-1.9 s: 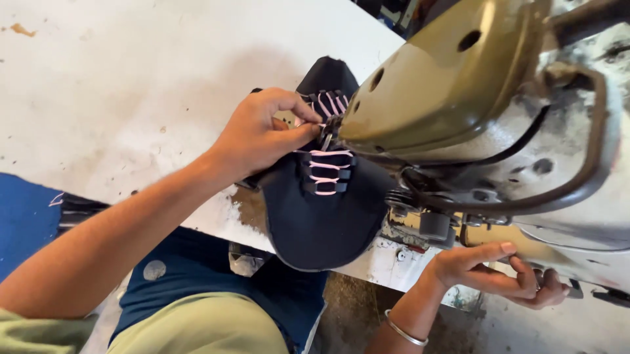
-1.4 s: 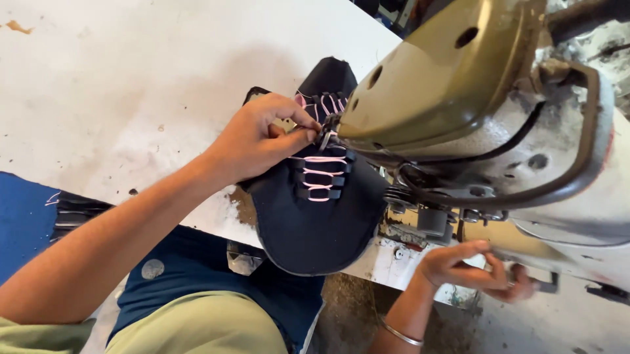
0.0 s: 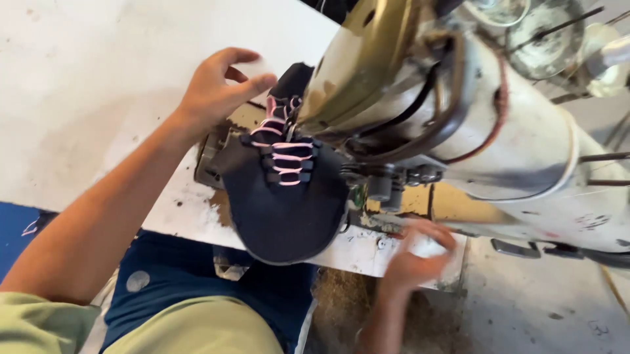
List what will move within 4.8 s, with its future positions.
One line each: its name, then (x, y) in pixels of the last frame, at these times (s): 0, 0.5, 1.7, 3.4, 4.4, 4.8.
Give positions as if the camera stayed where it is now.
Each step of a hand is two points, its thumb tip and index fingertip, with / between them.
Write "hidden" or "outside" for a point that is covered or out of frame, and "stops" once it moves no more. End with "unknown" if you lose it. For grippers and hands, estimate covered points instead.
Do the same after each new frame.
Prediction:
navy shoe upper with pink laces: (285, 187) (284, 194) (287, 190) (306, 67) hidden hidden
stack of black and pink shoe uppers: hidden hidden hidden outside (54, 299) (49, 296)
left hand: (274, 86)/(259, 68) (305, 95)/(303, 85) (278, 175)/(255, 107) (167, 244)/(159, 235) (88, 290)/(74, 295) (76, 257)/(88, 265)
right hand: (413, 226)/(430, 234) (335, 225)/(325, 229) outside (308, 195)/(324, 182) outside outside

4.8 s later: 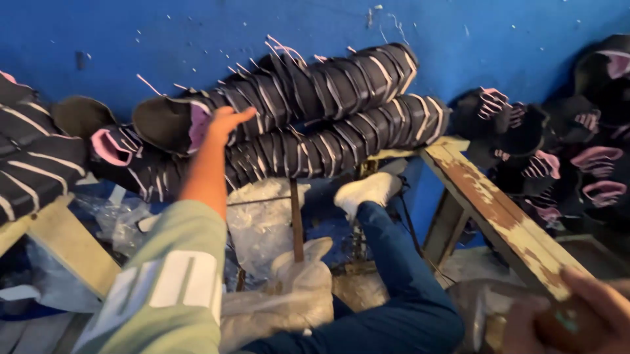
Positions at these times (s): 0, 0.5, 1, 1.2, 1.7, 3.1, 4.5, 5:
stack of black and pink shoe uppers: (205, 113) (182, 101) (174, 116) (184, 143) (386, 228) outside (589, 319) (589, 319)
stack of black and pink shoe uppers: (315, 88) (315, 88) (315, 88) (315, 88) (315, 88) (315, 88) (274, 80) (246, 72)
left hand: (253, 111)/(235, 111) (257, 78)/(225, 89) (235, 100)/(204, 109) (229, 133)/(210, 133) (404, 271)/(388, 218) outside (315, 72)/(289, 63) (309, 42)/(272, 51)
right hand: (521, 295)/(558, 281) (544, 287)/(578, 285) (520, 231)/(527, 210) (528, 233)/(534, 218) outside (533, 347)/(536, 337) unknown

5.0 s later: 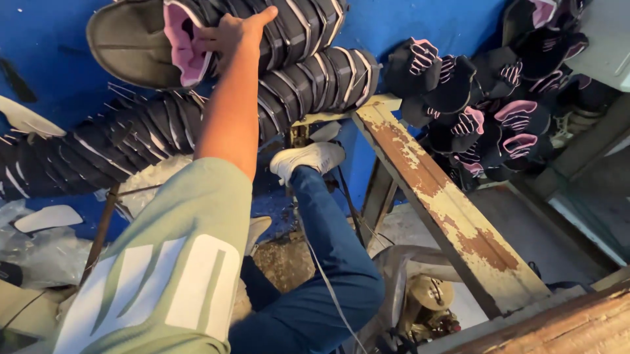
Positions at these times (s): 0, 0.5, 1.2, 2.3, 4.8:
stack of black and pink shoe uppers: (202, 37) (171, 72) outside outside hidden
short stack of black and pink shoe uppers: (317, 18) (317, 18) (317, 18) (317, 18) (248, 48)
left hand: (276, 11)/(229, 17) (238, 63)/(219, 50) outside outside (301, 58)/(284, 51)

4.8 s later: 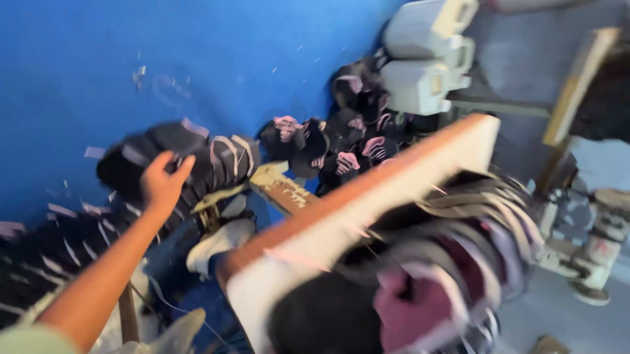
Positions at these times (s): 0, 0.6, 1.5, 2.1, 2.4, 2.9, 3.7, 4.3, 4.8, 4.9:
short stack of black and pink shoe uppers: (157, 162) outside outside (373, 331) (387, 341) stops
navy shoe upper with loose pink lace: hidden hidden hidden (341, 343) outside outside outside outside outside outside
left hand: (191, 161)/(180, 160) outside outside outside/(378, 336) outside outside outside outside outside outside

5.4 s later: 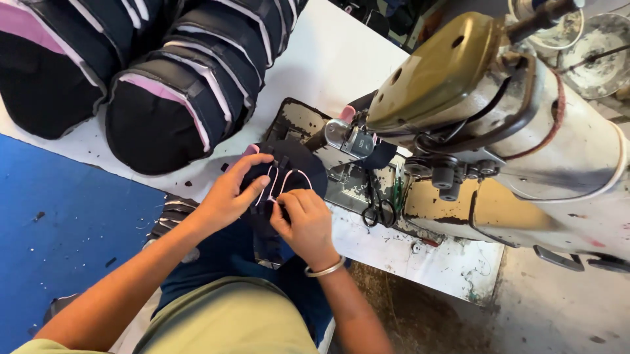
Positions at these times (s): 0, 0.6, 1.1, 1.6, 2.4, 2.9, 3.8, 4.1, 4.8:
navy shoe upper with loose pink lace: (280, 187) (275, 197) (266, 197) (269, 204) (276, 203) (274, 207) (274, 206) (285, 222) (283, 227)
left hand: (264, 179)/(269, 159) (264, 201)/(278, 167) (271, 187)/(275, 174) (272, 196)/(277, 171) (265, 201)/(270, 188) (263, 230)/(271, 192) (262, 199)/(266, 166) (272, 224)/(275, 175) (275, 213)/(280, 190)
right hand: (274, 207)/(279, 201) (301, 186)/(301, 182) (290, 198)/(293, 192) (285, 196)/(289, 184) (284, 219)/(285, 211) (277, 229)/(279, 223) (285, 209)/(285, 204) (343, 181)/(336, 185) (348, 192)/(340, 191)

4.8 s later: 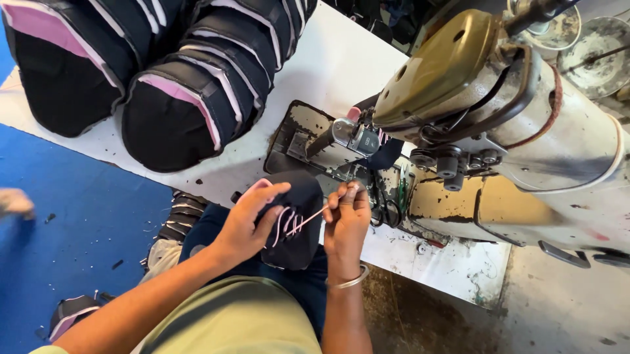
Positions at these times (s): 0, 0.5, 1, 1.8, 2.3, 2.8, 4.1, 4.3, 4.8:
navy shoe upper with loose pink lace: (287, 221) (281, 219) (274, 226) (273, 232) (271, 237) (277, 245) (279, 274) (291, 287) (324, 227)
left hand: (280, 207)/(284, 184) (278, 202)/(285, 188) (278, 214)/(286, 202) (280, 215)/(285, 208) (279, 219)/(277, 213) (285, 223)/(279, 209) (291, 246)/(297, 214) (300, 259)/(306, 228) (323, 199)/(322, 175)
right hand: (351, 187)/(342, 186) (297, 205)/(297, 200) (293, 213)/(313, 215) (286, 224)/(303, 218) (287, 226)/(311, 230) (300, 221)/(301, 214) (300, 254)/(303, 243) (309, 268)/(315, 236) (342, 199)/(354, 201)

